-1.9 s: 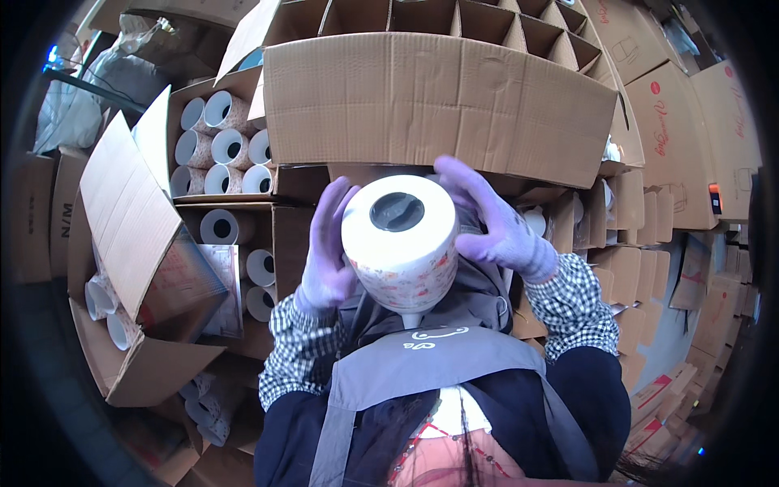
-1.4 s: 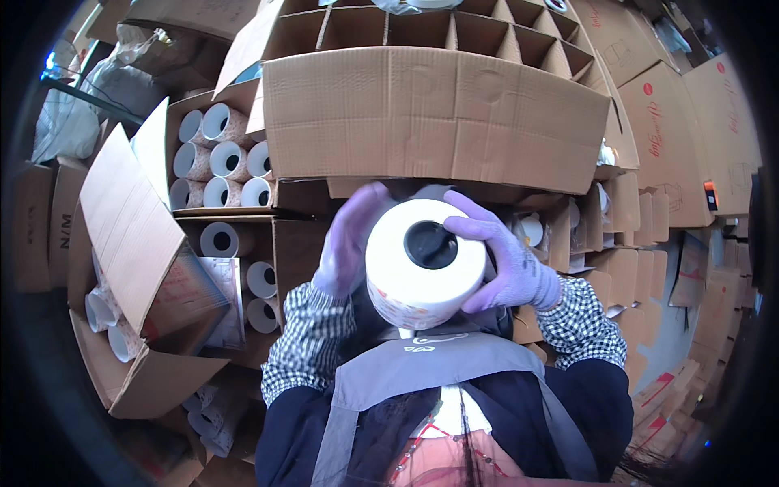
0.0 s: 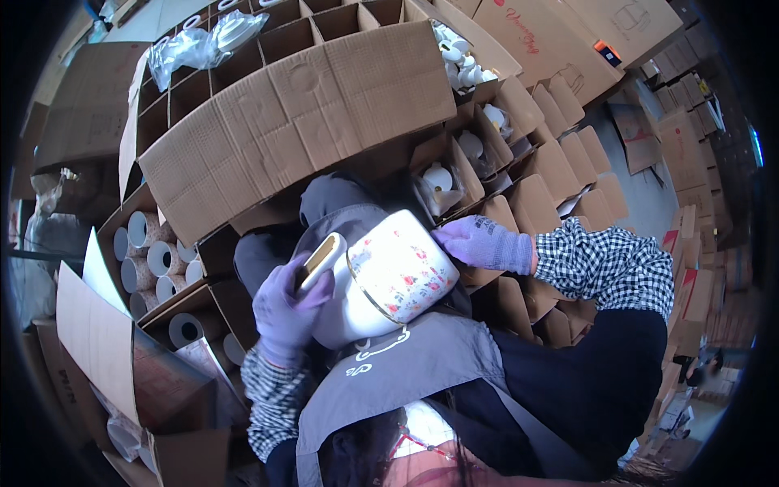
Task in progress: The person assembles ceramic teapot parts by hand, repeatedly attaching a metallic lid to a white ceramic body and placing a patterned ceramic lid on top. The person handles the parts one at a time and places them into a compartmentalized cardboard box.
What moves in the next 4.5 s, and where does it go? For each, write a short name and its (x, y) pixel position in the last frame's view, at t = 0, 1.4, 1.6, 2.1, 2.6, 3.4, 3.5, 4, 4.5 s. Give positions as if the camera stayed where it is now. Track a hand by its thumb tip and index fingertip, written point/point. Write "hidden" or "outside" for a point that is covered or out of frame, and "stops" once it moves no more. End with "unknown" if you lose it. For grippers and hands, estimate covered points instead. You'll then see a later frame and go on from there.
white jug body with handle and spout: (343, 302) (216, 111) (198, 120) (139, 156) (168, 181) (318, 288) (315, 288) (308, 298) (306, 299)
floral patterned base shell: (404, 265) (147, 91) (134, 110) (104, 169) (102, 163) (350, 245) (352, 247) (327, 276) (343, 255)
white stopper lid: hidden (225, 43) (225, 43) (242, 16) (262, 22) stops
left hand: (328, 276)/(307, 257) (170, 146)/(183, 155) (163, 173)/(173, 172) (153, 202)/(154, 190) (156, 246)/(169, 252) (340, 319)/(331, 308) (339, 319)/(330, 307) (304, 309)/(302, 289) (298, 299)/(299, 280)
right hand: (438, 242)/(444, 252) outside (249, 25)/outside (249, 27)/outside (257, 18)/outside (364, 264)/(312, 196) (368, 265)/(315, 200) (394, 303)/(316, 293) (417, 263)/(352, 279)

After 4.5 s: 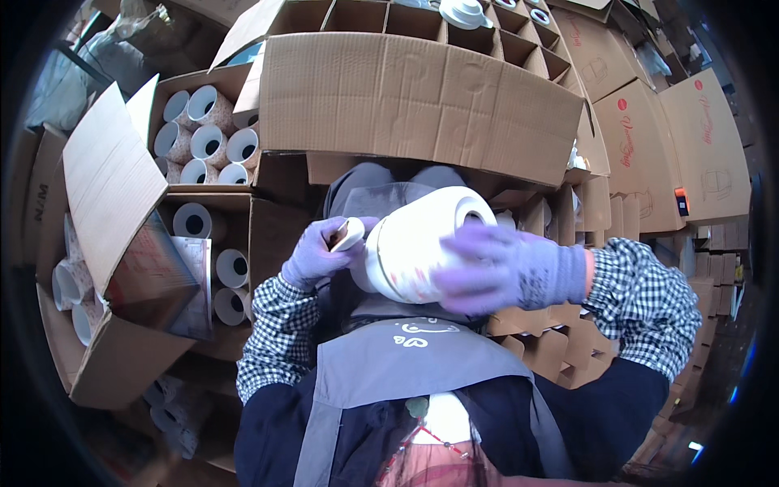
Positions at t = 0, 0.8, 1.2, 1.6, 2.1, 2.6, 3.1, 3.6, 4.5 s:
white jug body with handle and spout: (368, 262) (384, 251) (386, 245) (396, 240) (392, 250) (392, 250) (392, 250) (427, 256) (505, 272)
floral patterned base shell: (432, 243) (458, 217) (488, 213) (533, 156) (475, 68) (388, 10) outside stops
shiny silvered glass liner: hidden (421, 231) (436, 225) (442, 231) (448, 252) (448, 252) (448, 252) (488, 246) (486, 255)
left hand: (360, 257)/(369, 242) (367, 239)/(362, 234) (362, 242)/(357, 238) (363, 252)/(370, 222) (489, 111)/(486, 81) (426, 34)/(448, 26) (340, 270)/(341, 200) (407, 249)/(406, 217) (582, 192)/(518, 194)
right hand: (488, 284)/(443, 268) (479, 255)/(473, 174) (492, 238)/(510, 171) (565, 179)/(569, 133) (486, 134)/(553, 60) (455, 3)/outside outside (490, 262)/(489, 216) (499, 209)/(463, 202)

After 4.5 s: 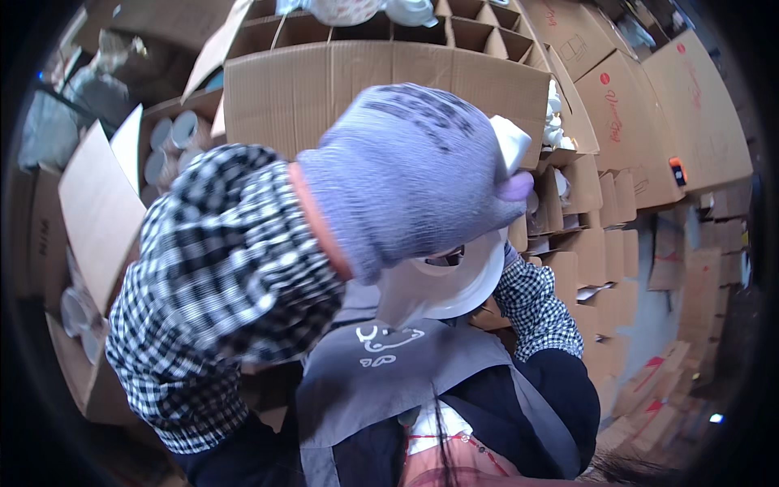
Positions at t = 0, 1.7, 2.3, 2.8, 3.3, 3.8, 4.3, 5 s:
white jug body with handle and spout: (441, 278) (384, 245) stops
shiny silvered glass liner: (444, 257) (310, 190) (368, 195) (383, 193) (438, 136) (317, 135) outside outside
white silicone seal ring: hidden (243, 201) (299, 184) (287, 165) (289, 234) (163, 103) (227, 59) hidden
left hand: (515, 191)/(442, 199) (254, 241)/(224, 158) (173, 188)/(267, 122) (270, 194)/(281, 148) (277, 226)/(286, 215) (142, 119)/(150, 102) (231, 50)/(234, 54) (252, 91)/(252, 85)
right hand: (468, 207)/(432, 202) (375, 192)/(387, 114) (423, 179)/(384, 177) (446, 162)/(383, 170) (442, 156)/(430, 102) (369, 101)/(307, 113) outside (332, 18)/(331, 40)

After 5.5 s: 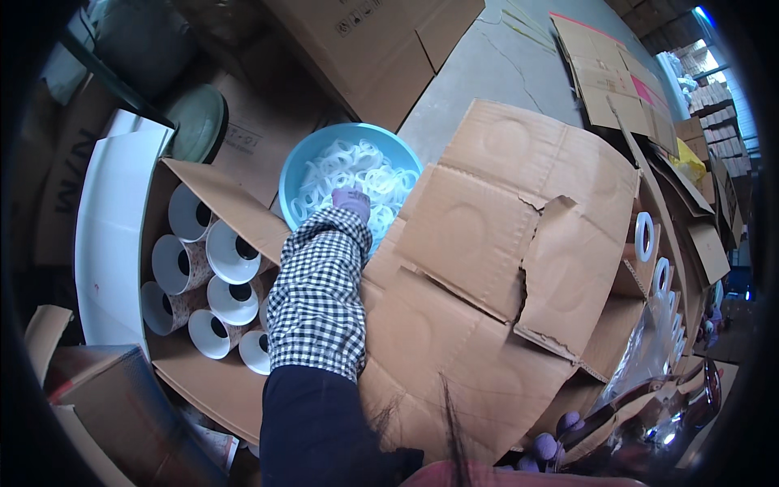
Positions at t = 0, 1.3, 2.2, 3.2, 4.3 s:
shiny silvered glass liner: (645, 426) outside outside (535, 473) (535, 473)
left hand: (357, 211)/(358, 206) outside outside outside outside
right hand: (565, 378)/(530, 350) outside (529, 482)/(568, 454) outside outside

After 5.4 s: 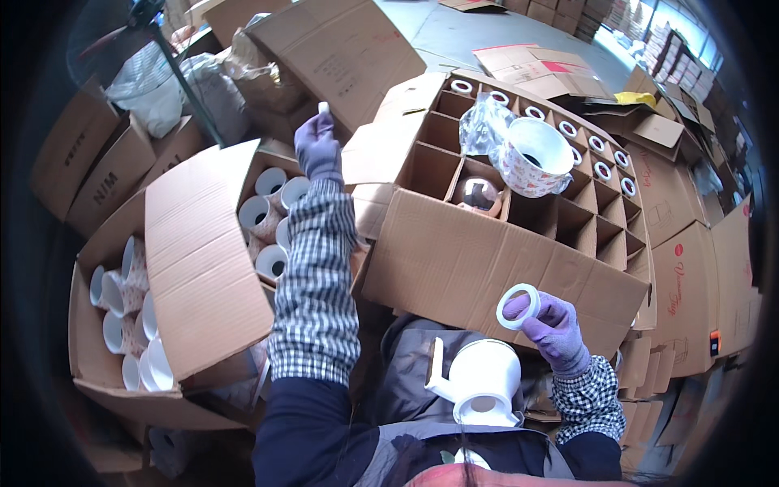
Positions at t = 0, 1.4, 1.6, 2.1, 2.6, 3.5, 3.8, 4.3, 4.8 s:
shiny silvered glass liner: (477, 196) (470, 189) (473, 182) (484, 158) (491, 303) (514, 341) (507, 339) (501, 346) (510, 348)
white silicone seal ring: (517, 306) (437, 313) (419, 322) (379, 308) (422, 316) (447, 334) (448, 336) (449, 338) (479, 350)
left hand: (332, 121)/(328, 126) (431, 305)/(436, 278) (407, 311)/(419, 290) (358, 301)/(372, 267) (396, 319)/(412, 262) (444, 368)/(460, 293) (416, 334)/(451, 294) (417, 330)/(481, 291) (482, 347)/(515, 308)
right hand: (527, 328)/(516, 313) (462, 202)/(472, 186) (459, 207)/(470, 188) (481, 172)/(500, 120) (560, 295)/(529, 272) (550, 355)/(566, 296) (559, 345)/(545, 307) (558, 334)/(522, 328) (565, 335)/(520, 329)

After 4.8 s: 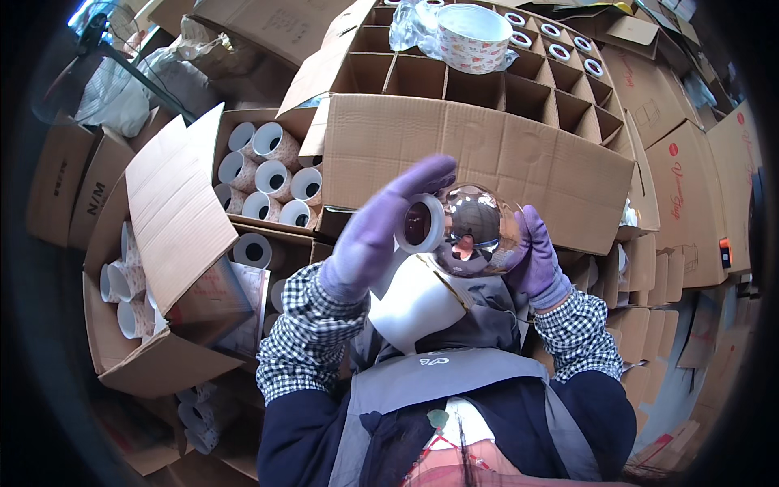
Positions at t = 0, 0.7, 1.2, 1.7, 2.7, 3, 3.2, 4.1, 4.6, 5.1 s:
white jug body with handle and spout: (416, 304) (416, 304) (416, 304) (416, 304) (438, 310) (402, 304) (391, 304) (447, 311) (442, 317) (487, 307)
shiny silvered glass liner: (472, 229) (504, 233) (511, 232) (518, 249) (521, 260) (519, 258) (517, 258) (496, 274) (489, 294) (488, 293)
white silicone seal ring: (420, 223) (493, 198) (527, 178) (496, 237) (488, 254) (485, 252) (482, 251) hidden hidden hidden
left hand: (389, 197)/(432, 159) (468, 245)/(489, 192) (461, 210)/(519, 177) (376, 260)/(355, 224) (380, 290)/(385, 277) (357, 276)/(353, 249) (344, 272)/(341, 246) (402, 296)/(411, 261) (415, 321)/(421, 288) (496, 256)/(483, 241)
right hand: (530, 206)/(480, 207) (527, 244)/(486, 209) (488, 282)/(493, 217) (548, 240)/(521, 228) (564, 246)/(538, 243) (562, 240)/(531, 241) (562, 240)/(530, 238) (528, 255)/(510, 245) (504, 302)/(494, 262) (553, 276)/(526, 264)

